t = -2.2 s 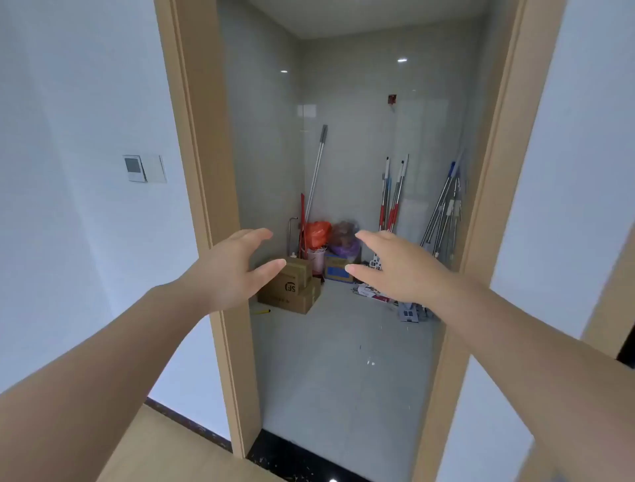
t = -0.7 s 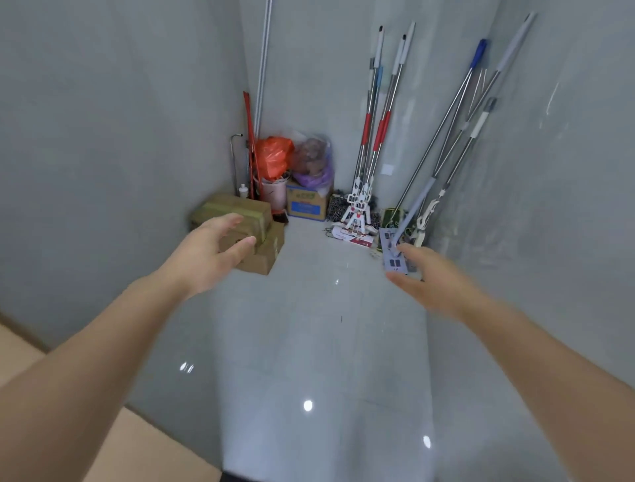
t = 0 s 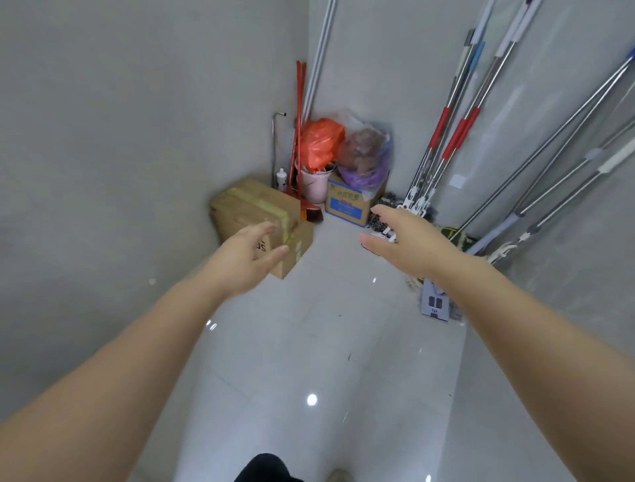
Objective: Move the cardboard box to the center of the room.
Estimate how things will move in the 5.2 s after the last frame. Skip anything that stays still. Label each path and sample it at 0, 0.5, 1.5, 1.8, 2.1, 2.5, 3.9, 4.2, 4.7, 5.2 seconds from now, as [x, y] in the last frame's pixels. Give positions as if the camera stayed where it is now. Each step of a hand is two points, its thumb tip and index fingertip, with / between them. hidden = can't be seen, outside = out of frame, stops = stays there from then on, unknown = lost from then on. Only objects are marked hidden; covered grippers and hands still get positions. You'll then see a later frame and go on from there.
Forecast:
cardboard box with yellow tape: [256, 211] [256, 211] [256, 211] [256, 211] [256, 211] [256, 211] [259, 207] [262, 215] [282, 259] [310, 321]
left hand: [283, 248]/[274, 225] [274, 188]/[266, 181] [309, 152]/[303, 156] [288, 153]/[282, 159] [272, 158]/[266, 165] [256, 181]/[247, 186] [280, 225]/[254, 221] [286, 231]/[259, 233] [316, 274]/[291, 285] [349, 339]/[325, 356]
right hand: [361, 234]/[371, 209] [358, 186]/[362, 172] [333, 119]/[328, 121] [291, 124]/[286, 125] [262, 123]/[258, 124] [240, 148]/[234, 150] [245, 190]/[241, 187] [247, 198]/[241, 195] [258, 241]/[246, 235] [285, 303]/[271, 295]

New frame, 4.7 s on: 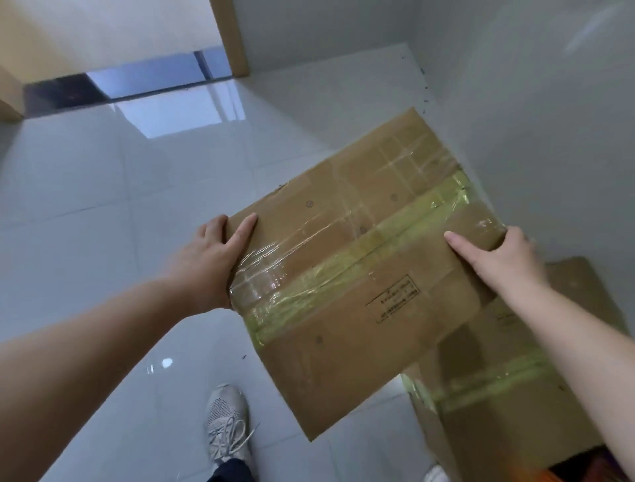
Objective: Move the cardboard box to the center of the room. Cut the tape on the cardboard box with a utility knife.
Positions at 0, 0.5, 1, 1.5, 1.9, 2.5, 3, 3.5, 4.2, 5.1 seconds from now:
cardboard box with yellow tape: [359, 266] [210, 247] [201, 245] [195, 244] stops
yellow utility knife: [470, 242] [470, 242] [470, 242] [470, 242] [470, 242] [472, 241] [441, 212] [315, 183] [314, 200] [297, 195]
left hand: [250, 309]/[253, 210] [117, 283]/[119, 206] [112, 251]/[131, 204] [203, 217]/[204, 193] [347, 209]/[345, 192] [403, 230]/[410, 219] [387, 217]/[394, 213] [319, 171]/[326, 177] [302, 204]/[310, 205] [289, 241]/[291, 237]
right hand: [448, 232]/[495, 235] [274, 226]/[323, 227] [254, 242]/[295, 241] [268, 214]/[299, 202] [363, 204]/[386, 198] [462, 251]/[479, 232] [437, 216]/[439, 217] [319, 190]/[314, 178] [314, 205]/[308, 206] [295, 186]/[297, 198]

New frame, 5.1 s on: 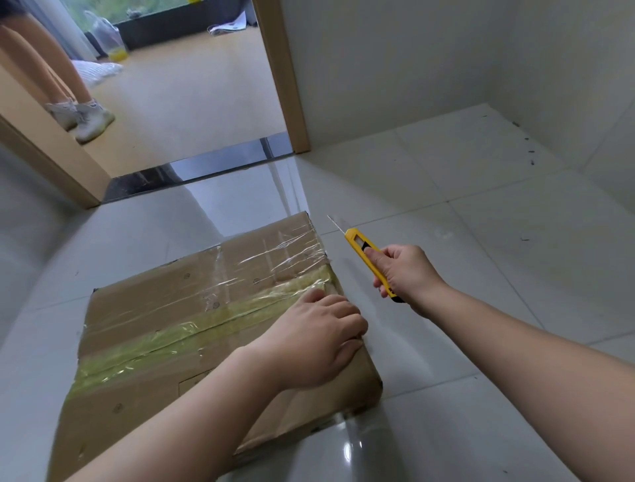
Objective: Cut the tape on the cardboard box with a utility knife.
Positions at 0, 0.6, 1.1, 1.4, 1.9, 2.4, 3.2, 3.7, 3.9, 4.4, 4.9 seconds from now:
yellow utility knife: [371, 261] [354, 271] [358, 277] [364, 284] [374, 299] [379, 308] [387, 322] [386, 329] [396, 332] [387, 330] [403, 342]
left hand: [361, 340]/[364, 332] [344, 326]/[348, 300] [327, 311]/[319, 272] [321, 306]/[312, 271] [299, 280]/[312, 239] [323, 257]/[334, 250] [320, 286]/[324, 254] [320, 285]/[325, 255] stops
right hand: [368, 244]/[371, 265] [351, 252]/[352, 269] [354, 256]/[355, 274] [359, 264]/[360, 281] [368, 281]/[369, 298] [373, 291]/[373, 310] [380, 304]/[381, 322] [376, 309]/[378, 327] [386, 313]/[390, 333] [377, 308]/[379, 328] [391, 322]/[391, 340]

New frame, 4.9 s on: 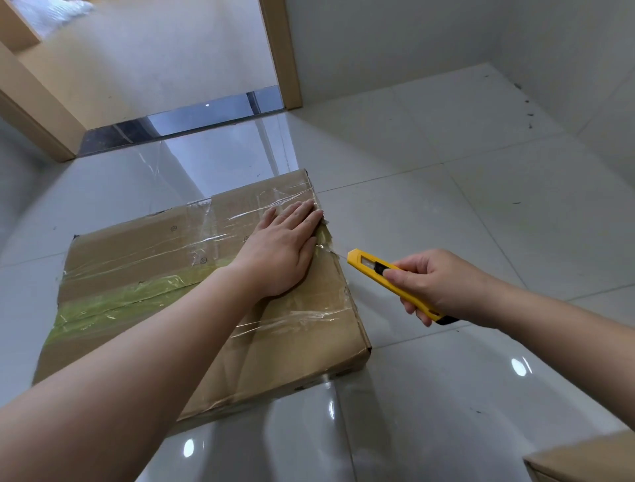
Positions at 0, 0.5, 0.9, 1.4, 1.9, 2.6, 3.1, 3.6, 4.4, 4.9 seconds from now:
cardboard box with yellow tape: [195, 292] [195, 292] [195, 292] [195, 292] [195, 292] [195, 292] [195, 292] [206, 299] [234, 276] [304, 247]
yellow utility knife: [393, 283] [393, 283] [405, 288] [407, 289] [403, 298] [479, 330] [385, 292] [342, 299] [339, 284] [396, 208]
left hand: [313, 233]/[320, 205] [311, 233]/[322, 206] [311, 239]/[334, 241] [316, 239]/[325, 238] [310, 236]/[326, 236] [313, 233]/[328, 236] [211, 212]/[216, 201] [199, 222]/[192, 205] [195, 205]/[169, 203] [247, 235]/[217, 210]
right hand: [381, 269]/[380, 287] [383, 270]/[382, 289] [395, 273]/[390, 289] [399, 277]/[393, 292] [398, 285]/[390, 300] [465, 323]/[472, 341] [371, 360]/[383, 291] [335, 377]/[332, 283] [320, 275]/[339, 294] [375, 200]/[389, 215]

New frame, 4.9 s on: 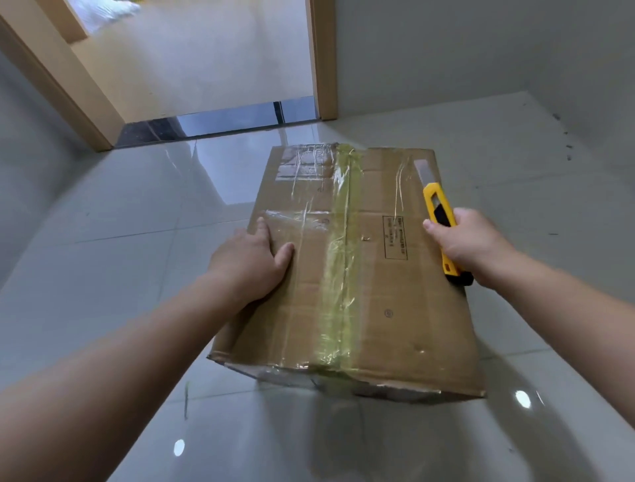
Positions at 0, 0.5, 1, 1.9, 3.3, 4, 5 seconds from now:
cardboard box with yellow tape: [345, 258] [375, 251] [343, 236] [364, 196] stops
yellow utility knife: [443, 229] [469, 235] [427, 184] [547, 294] [509, 290] [499, 306] [490, 322]
left hand: [290, 240]/[260, 213] [318, 241]/[280, 214] [349, 366]/[329, 338] [428, 270]/[411, 275] [441, 256]/[427, 269] [427, 275]/[413, 282] [430, 277]/[413, 286]
right hand: [422, 219]/[436, 234] [447, 227]/[467, 244] [413, 186]/[430, 198] [543, 276]/[533, 290] [509, 264]/[488, 276] [495, 279]/[486, 296] [485, 292]/[477, 315]

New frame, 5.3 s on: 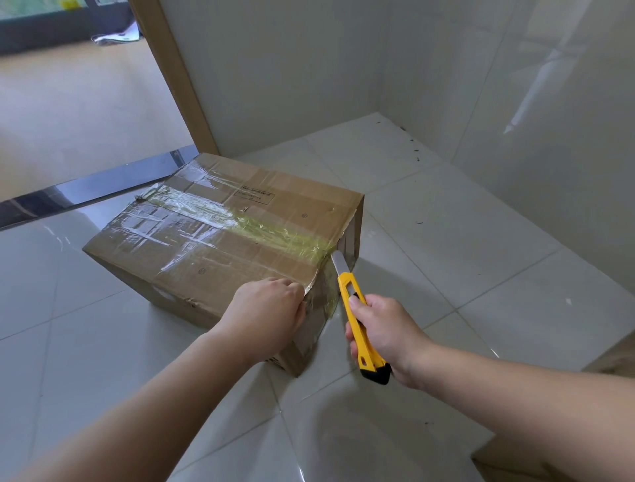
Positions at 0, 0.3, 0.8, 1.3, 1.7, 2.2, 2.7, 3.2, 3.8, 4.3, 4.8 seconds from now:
cardboard box with yellow tape: [233, 241] [233, 241] [233, 241] [233, 241] [233, 241] [233, 241] [235, 244] [240, 262] [248, 300] [246, 294] [246, 294]
yellow utility knife: [360, 323] [357, 323] [346, 319] [341, 388] [399, 365] [314, 250] [315, 255] [331, 269] [358, 274] [211, 248] [151, 255]
left hand: [304, 293]/[290, 306] [302, 293]/[287, 307] [305, 291]/[289, 303] [292, 290]/[277, 307] [239, 258]/[235, 271] [183, 235]/[167, 221] [148, 224]/[119, 221] [145, 257]/[112, 256] [136, 293]/[104, 278] [119, 264]/[127, 270] [113, 259]/[123, 267]
right hand: [351, 296]/[349, 321] [349, 296]/[347, 320] [337, 295]/[338, 320] [321, 360]/[325, 382] [383, 336]/[381, 359] [306, 230]/[311, 249] [305, 235]/[309, 254] [317, 249]/[327, 269] [343, 263]/[358, 284] [213, 257]/[227, 265] [159, 259]/[169, 262]

